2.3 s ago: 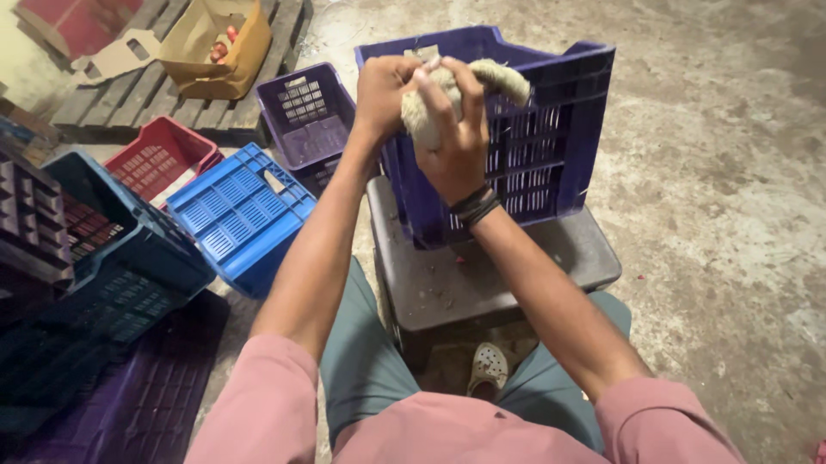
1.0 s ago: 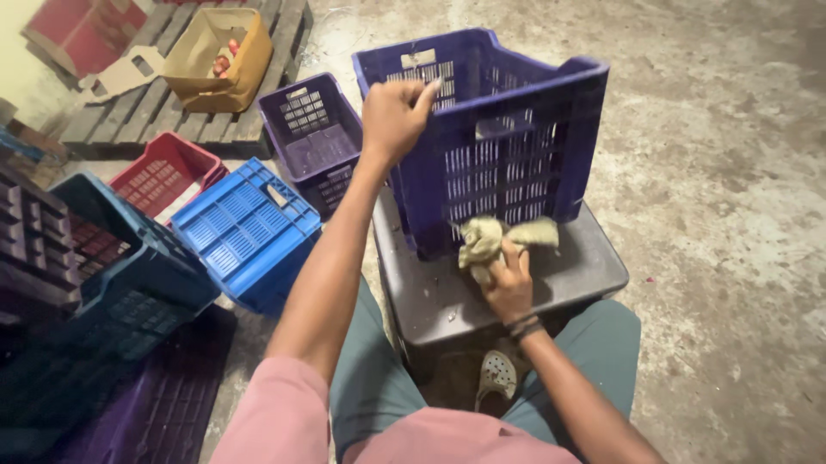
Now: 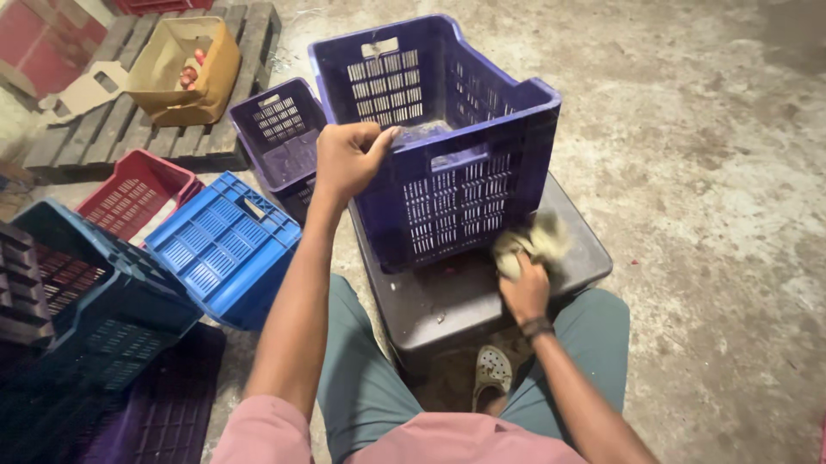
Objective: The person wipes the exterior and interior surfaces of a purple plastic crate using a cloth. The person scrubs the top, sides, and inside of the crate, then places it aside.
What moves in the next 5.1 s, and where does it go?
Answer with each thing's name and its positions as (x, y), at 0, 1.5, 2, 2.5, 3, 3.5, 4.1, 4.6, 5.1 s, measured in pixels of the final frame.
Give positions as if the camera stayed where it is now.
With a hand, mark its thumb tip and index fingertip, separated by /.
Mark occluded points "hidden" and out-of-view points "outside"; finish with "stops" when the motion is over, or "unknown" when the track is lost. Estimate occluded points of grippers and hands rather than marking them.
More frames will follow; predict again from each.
large purple plastic crate: (436, 144) (446, 161) (449, 152) (436, 151) (430, 154) (429, 157) (424, 160) (436, 157) (419, 159)
beige cleaning cloth: (529, 245) (637, 141) (602, 246) (534, 203) (524, 144) (511, 249) (523, 162) (514, 184) (518, 161)
left hand: (392, 125)/(370, 150) (408, 258)/(403, 226) (438, 181)/(442, 180) (459, 84)/(446, 83) (462, 86)/(445, 85) (459, 88)/(443, 88) (458, 82)/(440, 83) (489, 83)/(465, 94) (484, 106)/(462, 124)
right hand: (505, 271)/(519, 248) (620, 157)/(658, 134) (586, 254)/(659, 222) (517, 230)/(531, 191) (509, 158)/(538, 117) (509, 256)/(518, 226) (538, 178)/(528, 141) (527, 187)/(517, 143) (491, 109)/(501, 80)

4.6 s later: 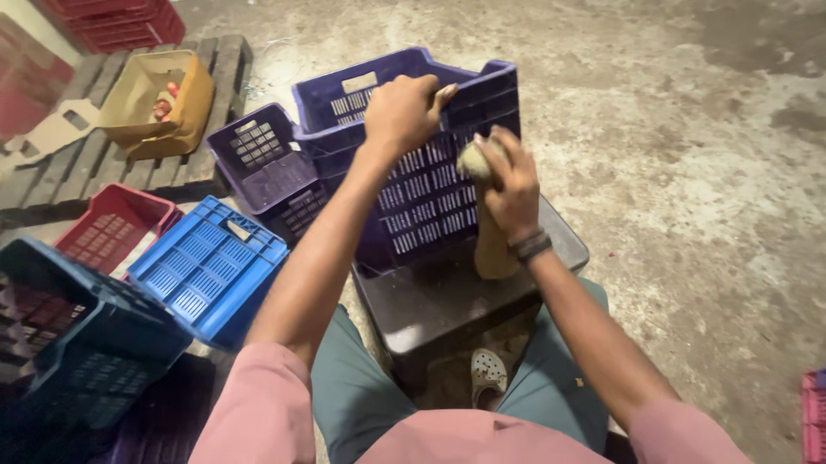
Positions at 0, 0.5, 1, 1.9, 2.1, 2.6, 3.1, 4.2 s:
large purple plastic crate: (408, 161) (393, 163) (410, 161) (418, 159) (425, 154) (422, 153) (425, 152) (414, 157)
beige cleaning cloth: (483, 180) (483, 157) (467, 127) (384, 230) (369, 186) (393, 263) (381, 224) (478, 198)
left hand: (450, 90)/(429, 101) (447, 110)/(429, 128) (385, 122)/(352, 142) (377, 93)/(355, 122) (342, 74)/(362, 104) (340, 78)/(352, 112) (338, 72)/(352, 109) (350, 99)/(348, 141)
right hand: (495, 183)/(481, 142) (454, 112)/(460, 86) (456, 119)/(471, 87) (378, 222)/(362, 206) (380, 184)/(378, 152) (395, 277)/(391, 255) (376, 227)/(370, 208) (488, 170)/(512, 149)

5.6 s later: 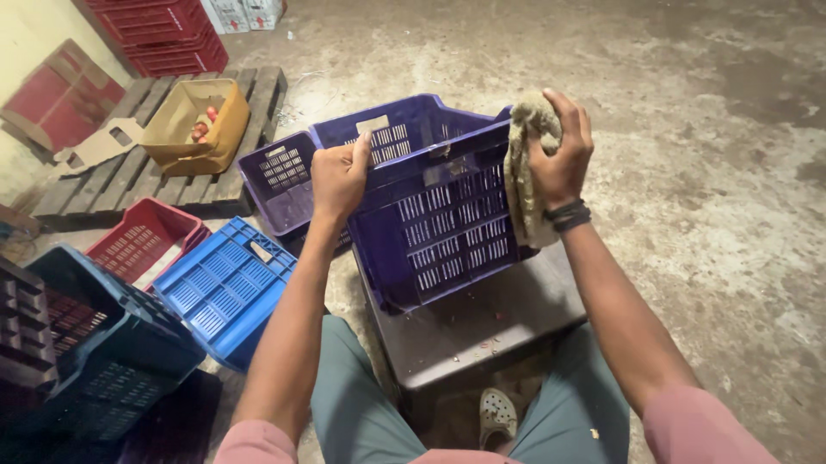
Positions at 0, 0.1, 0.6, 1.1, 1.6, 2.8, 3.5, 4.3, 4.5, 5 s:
beige cleaning cloth: (529, 161) (525, 166) (414, 250) (406, 272) (457, 209) (409, 215) (489, 258) (452, 203) (411, 253) (512, 213)
right hand: (532, 127)/(548, 97) (524, 137)/(544, 109) (418, 239)/(415, 228) (379, 288)/(372, 276) (469, 168)/(474, 152) (382, 227)/(377, 211) (507, 254)/(529, 236) (453, 208)/(472, 179) (383, 263)/(375, 255) (538, 186)/(559, 167)

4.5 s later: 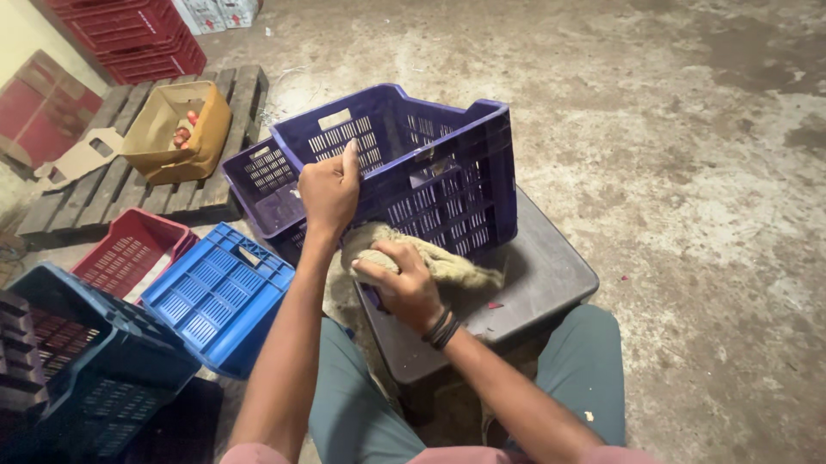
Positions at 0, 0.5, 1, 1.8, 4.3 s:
large purple plastic crate: (403, 188) (400, 191) (406, 200) outside hidden
beige cleaning cloth: (398, 254) (500, 203) (420, 349) (198, 340) (313, 292)
left hand: (353, 140)/(352, 175) (359, 139)/(353, 179) (338, 136)/(342, 178) (50, 371)/(15, 393) (314, 303)/(298, 275)
right hand: (370, 267)/(361, 260) (524, 174)/(544, 154) (453, 345)/(455, 318) (208, 316)/(205, 286) unknown

